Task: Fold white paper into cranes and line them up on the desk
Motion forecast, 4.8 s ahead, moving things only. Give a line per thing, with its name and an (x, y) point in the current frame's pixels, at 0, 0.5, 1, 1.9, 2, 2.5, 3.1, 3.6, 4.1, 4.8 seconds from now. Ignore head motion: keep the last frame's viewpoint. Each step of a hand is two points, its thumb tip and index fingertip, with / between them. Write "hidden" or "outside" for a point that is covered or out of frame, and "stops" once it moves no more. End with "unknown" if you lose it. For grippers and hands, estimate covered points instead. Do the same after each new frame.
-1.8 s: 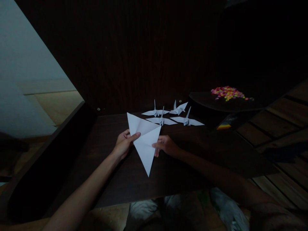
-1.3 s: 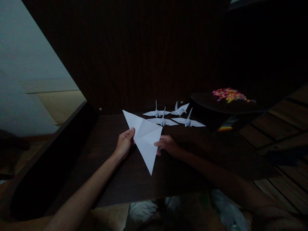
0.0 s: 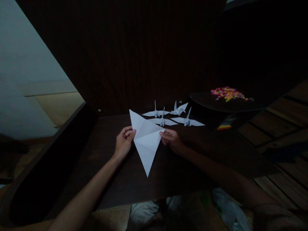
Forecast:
white paper sheet: (146, 137) (147, 138) (149, 145) (149, 145) (149, 145) (148, 150) (148, 153) (147, 152) (139, 147) (137, 148)
left hand: (136, 131)/(134, 129) (135, 131)/(136, 128) (154, 148)/(151, 140) (154, 148)/(153, 137) (154, 149)/(152, 136) (153, 151)/(152, 134) (157, 155)/(153, 136) (148, 151)/(149, 138) (123, 141)/(132, 135) (135, 164)/(139, 155)
right hand: (160, 133)/(162, 138) (159, 132)/(163, 138) (157, 134)/(162, 140) (157, 140)/(162, 144) (157, 141)/(162, 144) (156, 143)/(160, 146) (154, 149)/(159, 150) (155, 148)/(159, 151) (158, 142)/(163, 146) (162, 147)/(167, 149)

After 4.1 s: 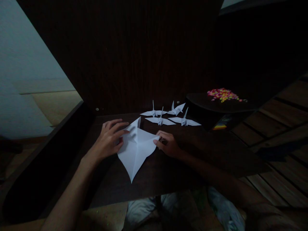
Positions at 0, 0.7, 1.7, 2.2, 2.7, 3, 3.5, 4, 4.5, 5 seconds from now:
white paper sheet: (137, 145) (135, 147) (136, 144) (137, 143) (136, 144) (138, 143) (138, 145) (136, 144) (133, 145) (131, 151)
left hand: (121, 139)/(130, 133) (132, 162)/(137, 154) (141, 164)/(144, 153) (141, 165)/(144, 153) (141, 166)/(144, 153) (138, 166)/(143, 157) (139, 165)/(142, 154) (141, 163)/(140, 144) (141, 161)/(137, 141) (132, 148)/(134, 143)
right hand: (155, 141)/(160, 145) (159, 146)/(164, 148) (149, 150)/(148, 143) (152, 150)/(146, 140) (152, 150)/(146, 142) (154, 149)/(148, 143) (158, 148)/(146, 148) (149, 146)/(144, 137) (149, 152)/(138, 143) (144, 162)/(135, 146)

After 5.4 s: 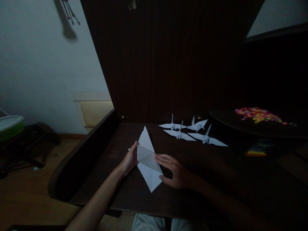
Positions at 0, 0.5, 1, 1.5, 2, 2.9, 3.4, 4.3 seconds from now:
white paper sheet: (147, 159) (153, 158) (154, 157) (155, 154) (155, 151) (155, 153) (156, 153) (153, 155)
left hand: (139, 141)/(148, 146) (147, 148)/(151, 153) (154, 166)/(158, 162) (156, 167)/(159, 158) (154, 165)/(159, 154) (155, 168)/(161, 154) (156, 166)/(161, 155) (153, 152)/(154, 136)
right hand: (162, 177)/(153, 157) (165, 162)/(164, 157) (166, 164)/(162, 153) (165, 161)/(162, 151) (165, 158)/(164, 149) (165, 158)/(159, 147) (166, 157)/(160, 145) (166, 154)/(159, 147)

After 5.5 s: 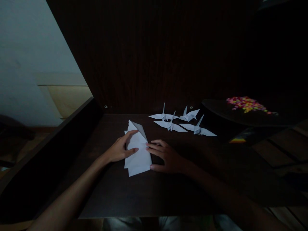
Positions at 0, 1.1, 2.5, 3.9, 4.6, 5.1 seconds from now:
left hand: (137, 149)/(137, 132) (139, 156)/(129, 122) (138, 150)/(138, 141) (138, 149)/(139, 148) (139, 151)/(140, 146) (141, 153)/(142, 147)
right hand: (151, 168)/(146, 150) (150, 155)/(146, 152) (152, 157)/(148, 153) (157, 160)/(152, 158) (165, 170)/(164, 173) (157, 156)/(150, 149)

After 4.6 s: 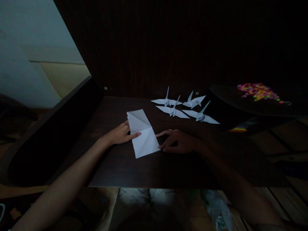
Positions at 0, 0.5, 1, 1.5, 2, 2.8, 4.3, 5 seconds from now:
white paper sheet: (143, 133) (144, 134) (144, 133) (144, 132) (144, 131) (144, 131) (143, 125) (144, 125)
left hand: (140, 134)/(141, 130) (141, 136)/(143, 131) (144, 146)/(146, 131) (144, 146)/(149, 131) (144, 144)/(148, 127) (144, 144)/(149, 129) (143, 141)/(149, 128) (144, 135)/(148, 128)
right hand: (164, 152)/(163, 154) (157, 140)/(150, 133) (154, 148)/(150, 133) (153, 146)/(149, 133) (152, 145)/(149, 132) (152, 145)/(151, 127) (153, 139)/(152, 134) (151, 142)/(151, 143)

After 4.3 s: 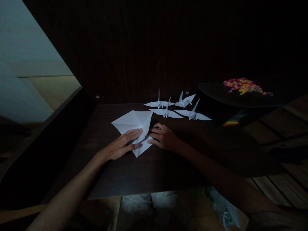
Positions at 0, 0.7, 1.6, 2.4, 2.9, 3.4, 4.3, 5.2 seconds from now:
white paper sheet: (137, 130) (139, 129) (143, 133) (143, 132) stops
right hand: (149, 142)/(148, 138) (147, 146)/(147, 146) (144, 158)/(143, 159) (146, 152)/(140, 151) (145, 153)/(141, 152) (144, 155)/(139, 154) (143, 160)/(136, 156) (148, 153)/(142, 151)

